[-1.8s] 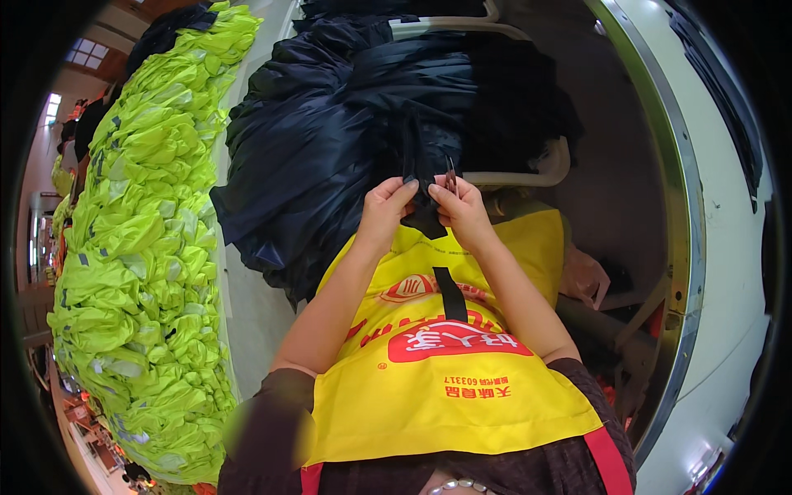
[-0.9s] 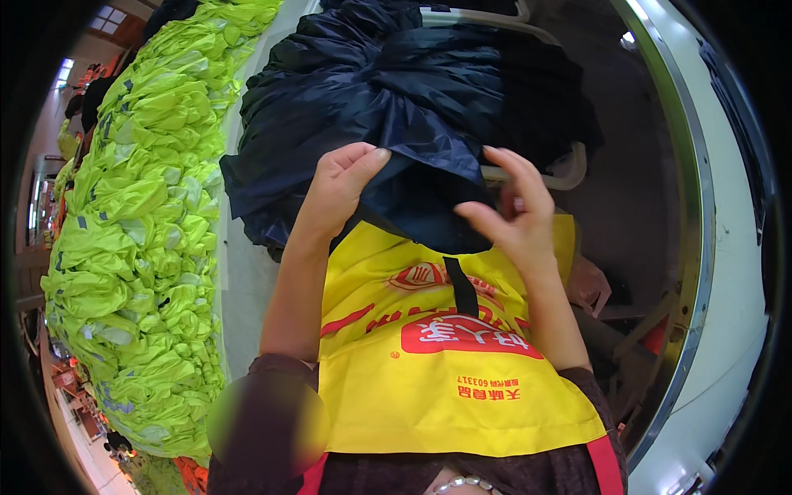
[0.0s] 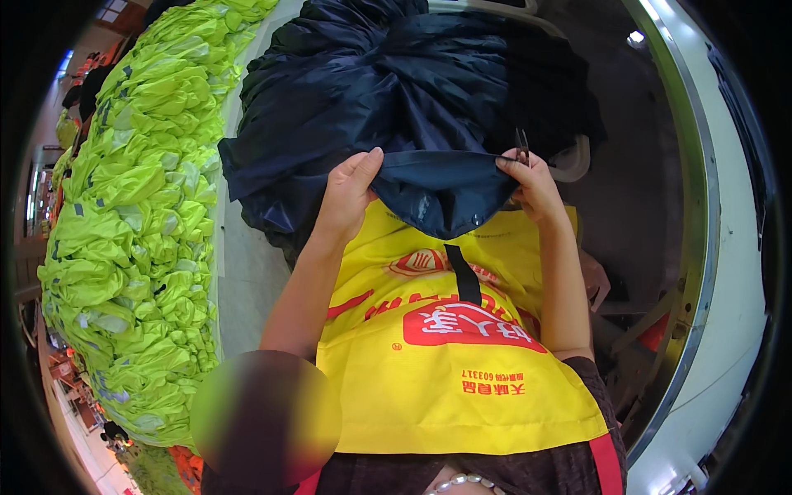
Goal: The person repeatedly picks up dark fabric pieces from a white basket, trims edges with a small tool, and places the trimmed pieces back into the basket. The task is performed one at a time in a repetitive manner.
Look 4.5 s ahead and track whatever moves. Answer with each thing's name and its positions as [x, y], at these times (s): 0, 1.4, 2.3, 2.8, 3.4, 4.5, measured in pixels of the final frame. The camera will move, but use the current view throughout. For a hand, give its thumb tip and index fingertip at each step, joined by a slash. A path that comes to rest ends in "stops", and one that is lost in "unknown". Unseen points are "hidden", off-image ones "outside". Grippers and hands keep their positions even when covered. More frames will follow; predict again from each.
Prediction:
small metal thread snips: [522, 146] [497, 167] [473, 170] [476, 199] [490, 186] [471, 179]
dark navy fabric piece: [439, 186] [428, 186] [434, 200] [436, 208] stops
left hand: [377, 154]/[393, 160] [425, 147]/[431, 146] [446, 148]/[451, 157] [465, 162]/[462, 171] [460, 154]/[456, 170] [463, 156]/[464, 170]
right hand: [499, 161]/[502, 162] [475, 175]/[476, 168] [464, 171]/[470, 161] [475, 195]/[475, 185] [492, 194]/[497, 174] [473, 191]/[478, 169]

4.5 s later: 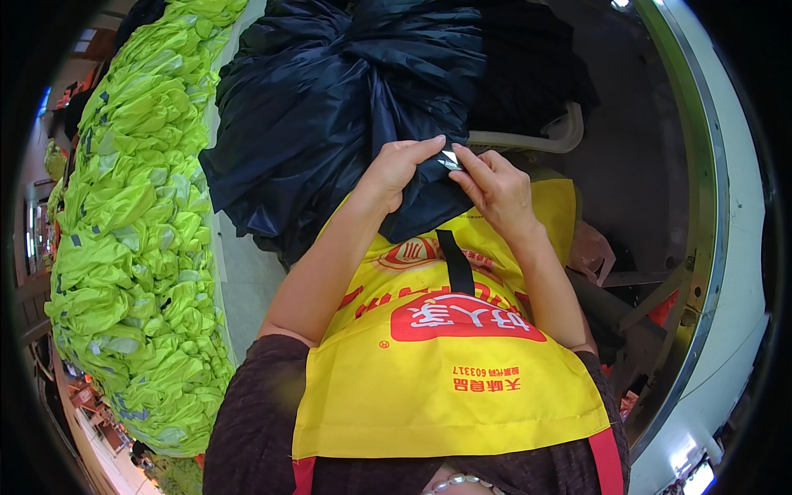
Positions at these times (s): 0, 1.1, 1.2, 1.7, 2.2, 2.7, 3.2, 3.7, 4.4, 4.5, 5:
small metal thread snips: [452, 162] [493, 134] [491, 150] [500, 117] [505, 48] [446, 106] [384, 175] [538, 124] [533, 124] [543, 132] [479, 187]
dark navy fabric piece: [423, 196] [292, 159] [284, 169] [284, 169] hidden hidden hidden hidden hidden hidden hidden
dark navy fabric piece: hidden hidden hidden hidden [451, 40] [440, 79] [416, 96] [450, 138] [453, 174] [450, 176] [448, 206]
left hand: [441, 138]/[444, 153] [287, 187]/[274, 200] [280, 206]/[268, 207] [302, 205]/[297, 207] [317, 192]/[316, 152] [317, 210]/[317, 183] [418, 117]/[385, 47] [371, 99]/[380, 105] [431, 163]/[433, 145] [386, 150]/[399, 137] [434, 197]/[437, 175]
right hand: [456, 175]/[458, 151] [476, 136]/[470, 142] [476, 144]/[474, 151] [486, 113]/[478, 119] [477, 45]/[478, 43] [455, 74]/[457, 66] [401, 168]/[390, 158] [545, 110]/[517, 104] [505, 120]/[498, 137] [522, 134]/[514, 144] [466, 205]/[471, 166]

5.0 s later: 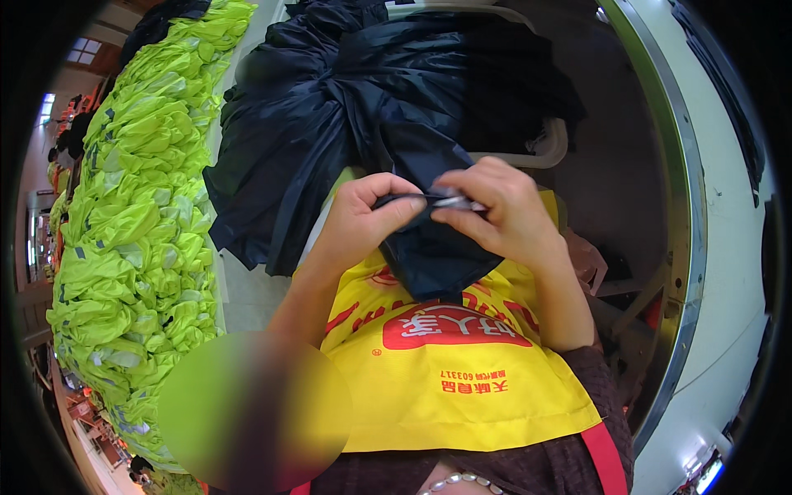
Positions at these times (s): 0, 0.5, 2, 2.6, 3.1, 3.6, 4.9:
small metal thread snips: [455, 202] [483, 188] [497, 130] [483, 102] [431, 112] hidden [524, 216]
dark navy fabric piece: [433, 223] [417, 224] [210, 176] [308, 207] [308, 207] [308, 207] hidden
dark navy fabric piece: hidden hidden hidden hidden [403, 132] [479, 203] [465, 217]
left hand: [416, 213]/[418, 194] [342, 209]/[356, 196] [155, 231]/[163, 216] [187, 293]/[191, 292] [431, 214]/[418, 184] [430, 153]/[450, 158] [476, 269]/[461, 210]
right hand: [445, 218]/[447, 184] [458, 199]/[461, 212] [482, 131]/[481, 133] [475, 108]/[480, 96] [415, 123]/[426, 116] [514, 138]/[504, 125] [497, 222]/[490, 198]

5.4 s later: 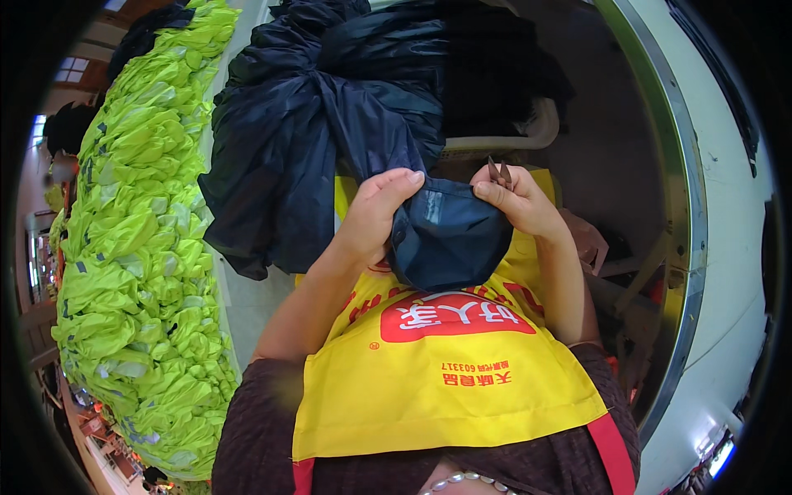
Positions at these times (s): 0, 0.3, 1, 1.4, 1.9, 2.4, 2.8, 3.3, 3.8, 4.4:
small metal thread snips: [499, 174] [499, 170] [473, 213] [517, 186] [486, 218] [478, 212] [519, 189] [506, 191] [514, 141] [491, 164]
dark navy fabric piece: [445, 229] [446, 227] [441, 238] [451, 233] [448, 234] [448, 237] [454, 237] [449, 229] [161, 174] hidden
left hand: [418, 174]/[431, 184] [421, 182]/[434, 189] [434, 202]/[441, 208] [428, 193]/[442, 195] [431, 191]/[445, 195] [436, 192]/[450, 196] [442, 200]/[455, 199] [394, 200]/[399, 169] [131, 230]/[132, 217] [404, 32]/outside
right hand: [476, 188]/[472, 197] [474, 178]/[474, 174] [477, 207]/[475, 195] [521, 189]/[495, 204] [483, 226]/[486, 211] [475, 222]/[481, 209] [503, 201]/[502, 195] [480, 208]/[487, 207] [495, 149]/[488, 147] [480, 170]/[472, 174]

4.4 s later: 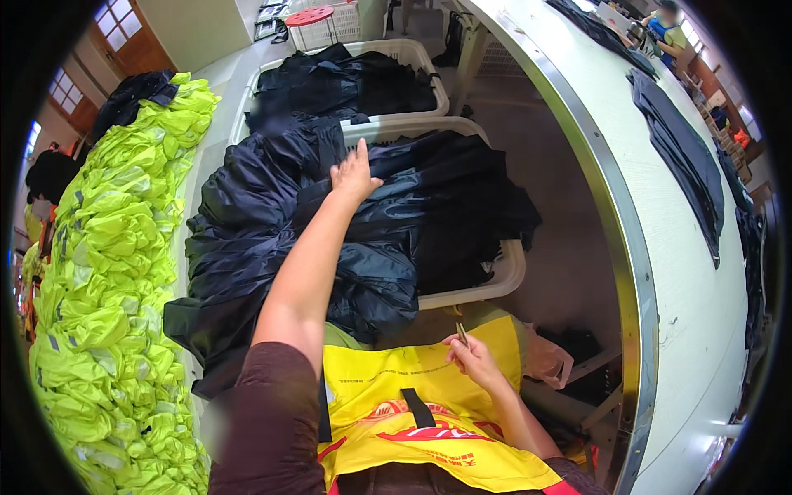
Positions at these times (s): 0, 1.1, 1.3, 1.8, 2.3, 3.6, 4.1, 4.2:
small metal thread snips: [463, 335] hidden hidden [473, 365] [519, 356] [515, 393] [478, 420] [491, 416]
dark navy fabric piece: hidden [445, 346] [427, 365] [430, 411] [438, 402] [434, 424] stops
left hand: [377, 183]/[359, 138] [414, 358]/[407, 331] [389, 348]/[392, 340] [368, 376]/[346, 351] [386, 418]/[398, 419] [424, 393]/[437, 394] [435, 382]/[446, 386] [435, 381]/[447, 385]
right hand: [454, 343]/[445, 344] [385, 372]/[380, 354] [414, 444]/[417, 430] [449, 385]/[453, 384] [491, 363]/[489, 350] [481, 392]/[484, 376] [469, 406]/[474, 402] [474, 406]/[481, 399]

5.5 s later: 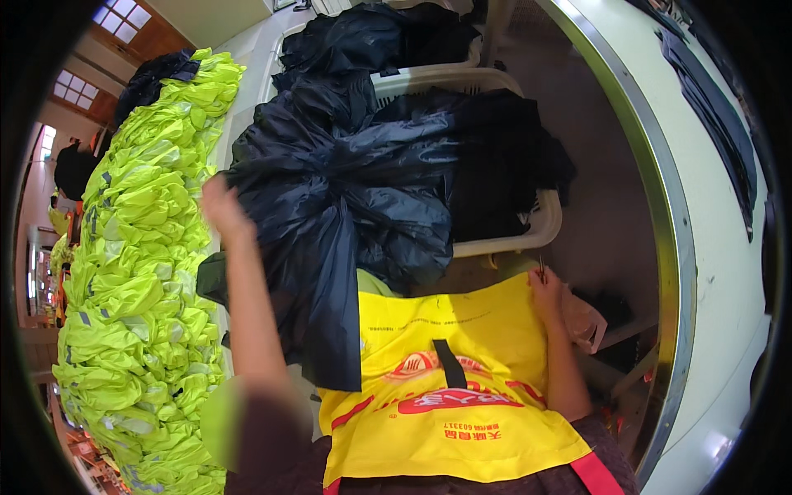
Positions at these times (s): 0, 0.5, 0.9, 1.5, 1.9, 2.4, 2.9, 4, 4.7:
small metal thread snips: [542, 270] [551, 260] [483, 219] [489, 338] [494, 319] [464, 361] [512, 315] [471, 377] [485, 359]
dark navy fabric piece: hidden [435, 143] [428, 236] [439, 375] [451, 376] [435, 362] [447, 373] [450, 395] [455, 394]
left hand: [225, 188]/[223, 180] [417, 164]/[413, 158] [387, 318]/[380, 304] [429, 368]/[433, 347] [468, 393]/[450, 378] [435, 342]/[425, 348] [408, 328]/[405, 332] [450, 343]/[457, 347] [454, 348]/[465, 351]
right hand: [533, 272]/[532, 276] [541, 259]/[534, 261] [464, 216]/[474, 223] [463, 357]/[457, 334] [473, 342]/[464, 322] [459, 378]/[458, 351] [487, 329]/[483, 324] [475, 360]/[477, 361] [488, 374]/[496, 350]

